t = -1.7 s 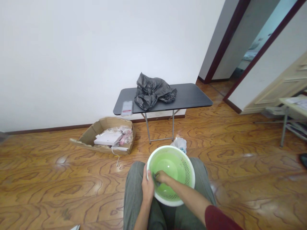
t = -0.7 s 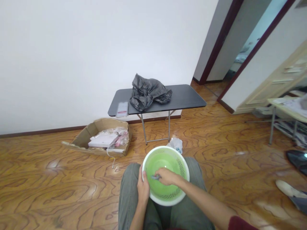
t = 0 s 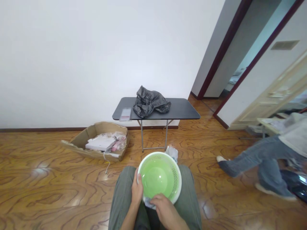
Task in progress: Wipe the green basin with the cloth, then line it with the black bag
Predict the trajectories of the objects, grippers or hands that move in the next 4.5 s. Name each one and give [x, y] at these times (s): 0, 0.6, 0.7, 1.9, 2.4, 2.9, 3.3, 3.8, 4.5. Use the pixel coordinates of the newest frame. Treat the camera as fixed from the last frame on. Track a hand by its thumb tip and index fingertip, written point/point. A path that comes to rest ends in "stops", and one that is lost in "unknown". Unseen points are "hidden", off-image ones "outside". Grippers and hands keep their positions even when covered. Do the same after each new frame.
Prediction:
small gray cloth: [149, 203] [152, 202] [148, 201] [163, 205] [151, 203] [173, 187] [160, 202] [169, 199] [160, 152]
right hand: [158, 207]/[146, 206] [160, 206]/[150, 204] [157, 207]/[147, 203] [171, 207]/[161, 206] [161, 210]/[149, 205] [178, 187]/[172, 186] [167, 206]/[158, 204] [174, 199]/[167, 200] [165, 157]/[159, 152]

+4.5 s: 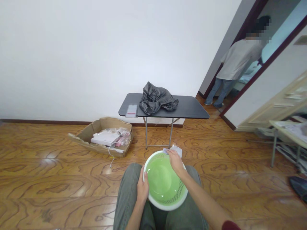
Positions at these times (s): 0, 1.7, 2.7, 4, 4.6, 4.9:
small gray cloth: [166, 151] hidden [155, 152] [166, 151] [156, 151] [171, 153]

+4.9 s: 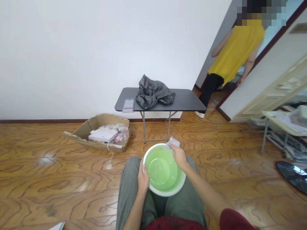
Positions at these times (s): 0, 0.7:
small gray cloth: [169, 145] [149, 148]
right hand: [174, 150]/[169, 146] [155, 151]/[148, 148]

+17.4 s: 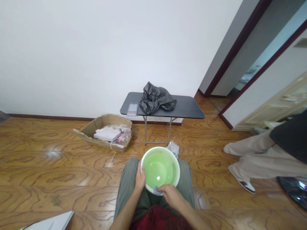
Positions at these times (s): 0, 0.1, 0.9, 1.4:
small gray cloth: [157, 190] [165, 182] [153, 147] [152, 147]
right hand: [164, 191]/[155, 190] [172, 181]/[164, 179] [158, 150]/[152, 147] [158, 151]/[152, 148]

